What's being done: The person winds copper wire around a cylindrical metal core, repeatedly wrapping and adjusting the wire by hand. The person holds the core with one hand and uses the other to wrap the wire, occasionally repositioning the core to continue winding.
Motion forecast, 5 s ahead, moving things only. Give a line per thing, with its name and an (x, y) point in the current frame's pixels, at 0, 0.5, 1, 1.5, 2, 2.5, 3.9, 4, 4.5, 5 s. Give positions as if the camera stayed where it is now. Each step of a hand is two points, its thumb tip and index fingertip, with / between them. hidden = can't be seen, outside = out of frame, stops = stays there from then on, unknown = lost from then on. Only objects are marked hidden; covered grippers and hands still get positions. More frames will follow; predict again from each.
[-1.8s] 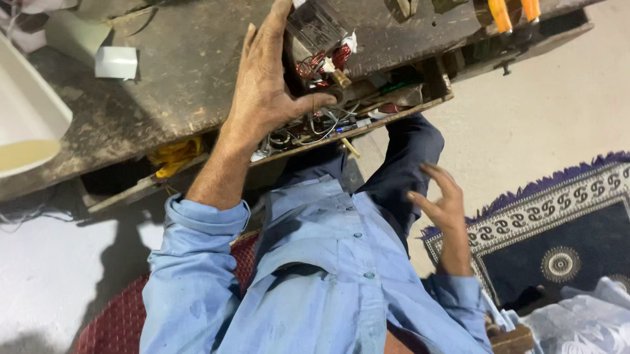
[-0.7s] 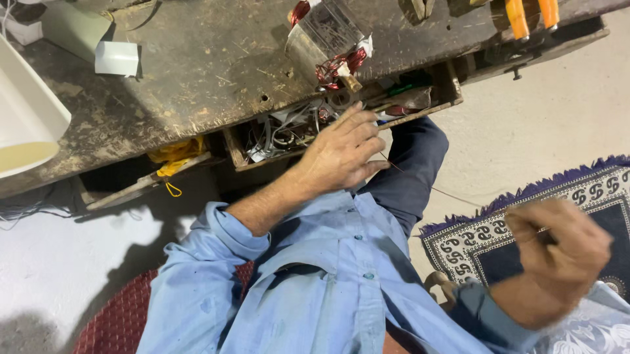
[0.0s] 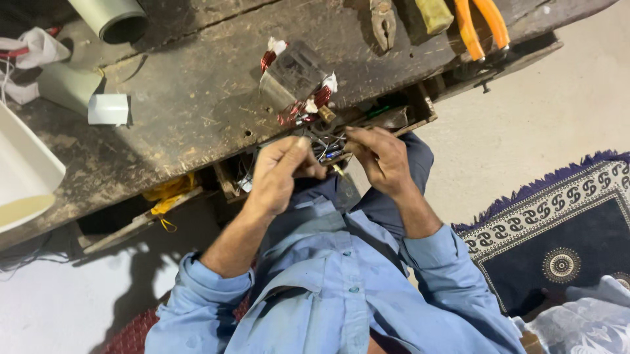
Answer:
thin copper wire strand: (330, 136) (330, 138) (326, 146) (324, 150) (315, 135) hidden hidden hidden (365, 131) hidden
left hand: (303, 142)/(313, 165) (298, 140)/(308, 148) (249, 82)/(229, 46) (288, 77)/(293, 27) (285, 69)/(297, 24) (244, 49)/(244, 19) (258, 70)/(256, 45) (260, 71)/(261, 40) (264, 73)/(265, 43) (262, 75)/(271, 54)
right hand: (350, 147)/(350, 134) (337, 172)/(344, 161) (341, 163)/(349, 159) (334, 160)/(344, 165) (324, 147)/(333, 151) (329, 129)/(344, 122) (331, 123)/(331, 102) (342, 119)/(345, 97) (376, 145)/(374, 138) (337, 153)/(353, 110)

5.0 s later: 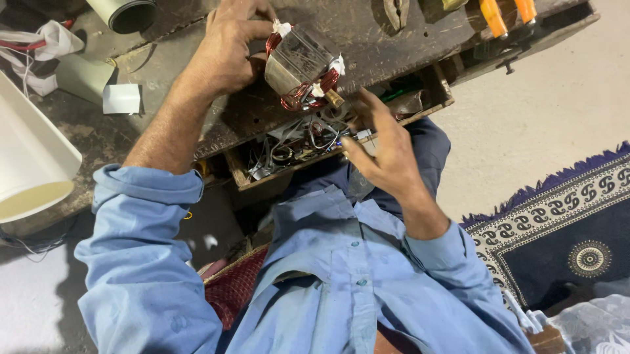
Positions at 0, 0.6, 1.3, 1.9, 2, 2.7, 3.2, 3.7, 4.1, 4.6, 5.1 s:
thin copper wire strand: hidden hidden (346, 112) (435, 185) (431, 176) (329, 123) (330, 126) (329, 124) (323, 120) (300, 99) (279, 79)
left hand: (273, 62)/(281, 39) (279, 69)/(284, 49) (255, 97)/(248, 89) (382, 171)/(374, 151) (383, 166)/(374, 155) (288, 116)/(302, 129) (284, 119)/(288, 112) (286, 53)/(295, 13) (288, 30)/(305, 7) (264, 43)/(267, 20) (265, 34)/(259, 43)
right hand: (348, 141)/(365, 96) (346, 108)/(361, 111) (350, 123)/(360, 113) (483, 196)/(491, 194) (484, 169)/(496, 165) (351, 144)/(348, 129) (357, 141)/(358, 133) (342, 132)/(348, 135) (333, 129)/(340, 126) (338, 116)/(351, 114) (341, 113)/(334, 98)

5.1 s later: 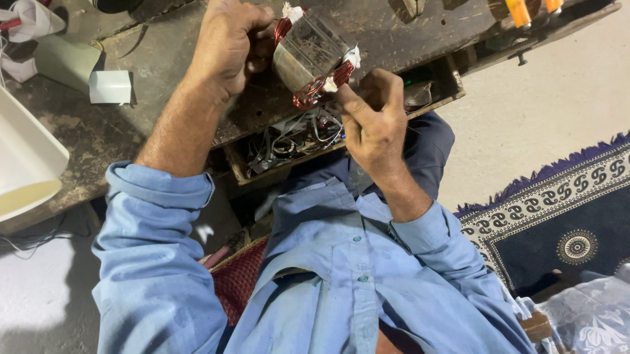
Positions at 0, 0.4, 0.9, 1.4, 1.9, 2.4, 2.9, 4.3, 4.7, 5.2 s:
metal motor core with copper windings: (312, 55) (313, 60) (310, 54) (303, 52) (302, 56) (300, 57) (303, 56) (310, 60) (312, 72) (311, 60)
thin copper wire strand: (280, 65) (262, 48) hidden hidden hidden hidden hidden hidden (352, 125) (378, 155)
left hand: (265, 15)/(259, 25) (252, 7)/(248, 24) (265, 50)/(261, 33) (268, 51)/(270, 11) (268, 58)/(273, 15) (263, 56)/(268, 20) (269, 56)/(266, 26) (323, 110)/(289, 39) (320, 118)/(293, 51) (319, 110)/(288, 34)
right hand: (345, 103)/(339, 87) (347, 103)/(329, 89) (336, 108)/(336, 82) (378, 96)/(380, 81) (389, 88)/(389, 73) (365, 102)/(360, 82) (370, 123)/(375, 100) (343, 106)/(361, 118) (357, 132)/(374, 150) (416, 213)/(424, 220)

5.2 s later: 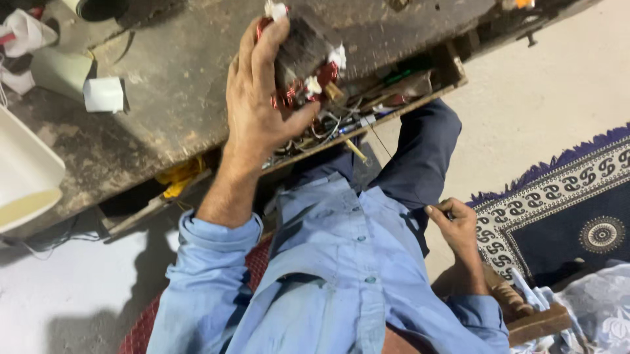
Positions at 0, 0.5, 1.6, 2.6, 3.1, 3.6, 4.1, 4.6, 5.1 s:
thin copper wire strand: (384, 147) hidden (321, 108) (336, 117) (325, 107) hidden hidden hidden hidden
left hand: (317, 104)/(277, 29) (356, 163)/(370, 149) (279, 120)/(294, 144) (233, 76)/(228, 57) (261, 19)/outside outside/(253, 20) (253, 13)/(254, 25) (255, 16)/(242, 29) (256, 35)/(250, 32)
right hand: (425, 205)/(433, 211) (393, 203)/(395, 179) (348, 132)/(345, 118) (358, 126)/(362, 122) (337, 114)/(347, 116) (320, 121)/(329, 111) (332, 104)/(348, 101) (329, 99)/(323, 91) (336, 96)/(320, 87)

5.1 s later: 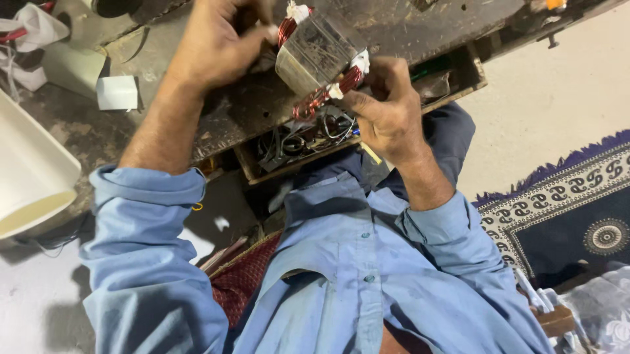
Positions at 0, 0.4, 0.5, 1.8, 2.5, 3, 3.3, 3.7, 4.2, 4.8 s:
metal motor core with copper windings: (320, 52) (311, 44) (309, 44) (300, 49) (307, 54) (313, 51) (315, 54) (317, 65) (317, 45) (321, 43)
thin copper wire strand: hidden hidden hidden hidden hidden hidden hidden (378, 138) (391, 147) (400, 154)
left hand: (269, 32)/(263, 29) (276, 38)/(280, 5) (279, 35)/(283, 8) (274, 44)/(270, 12) (271, 49)/(268, 21) (326, 118)/(276, 17) (330, 108)/(281, 24) (337, 122)/(285, 37) (339, 106)/(285, 13) (382, 174)/(407, 145)
right hand: (350, 95)/(336, 87) (370, 95)/(380, 62) (376, 93)/(383, 60) (351, 122)/(368, 82) (349, 101)/(373, 110) (349, 98)/(362, 104) (360, 102)/(366, 112) (387, 149)/(395, 163) (424, 198)/(429, 188) (416, 198)/(421, 176)

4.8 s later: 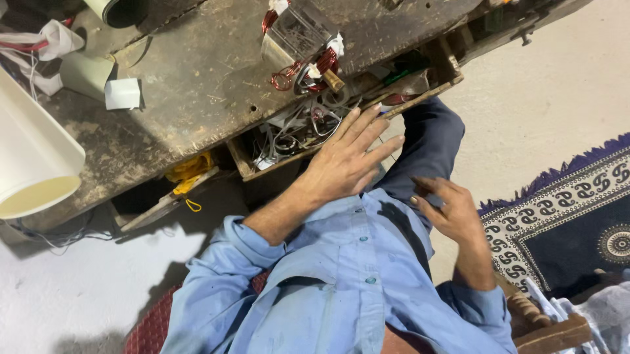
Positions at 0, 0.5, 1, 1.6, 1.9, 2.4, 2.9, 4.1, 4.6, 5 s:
metal motor core with copper windings: (299, 39) (299, 39) (299, 39) (299, 39) (299, 39) (300, 50) (301, 51) (297, 50) (287, 43) (284, 44)
thin copper wire strand: (394, 157) (365, 139) (326, 113) (334, 122) (329, 117) (321, 112) hidden hidden hidden hidden
left hand: (374, 174)/(395, 143) (376, 170)/(365, 165) (298, 131)/(311, 154) (254, 108)/(266, 110) (253, 49)/outside (285, 31)/(286, 50) (247, 24)/(252, 26) (244, 12)/(243, 20) (262, 42)/outside (268, 50)/(267, 7)
right hand: (411, 200)/(415, 178) (442, 125)/(446, 125) (353, 138)/(348, 125) (355, 133)/(358, 125) (345, 130)/(354, 129) (330, 118)/(342, 116) (337, 106)/(348, 98) (329, 100)/(309, 90) (346, 90)/(350, 68) (355, 100)/(352, 88)

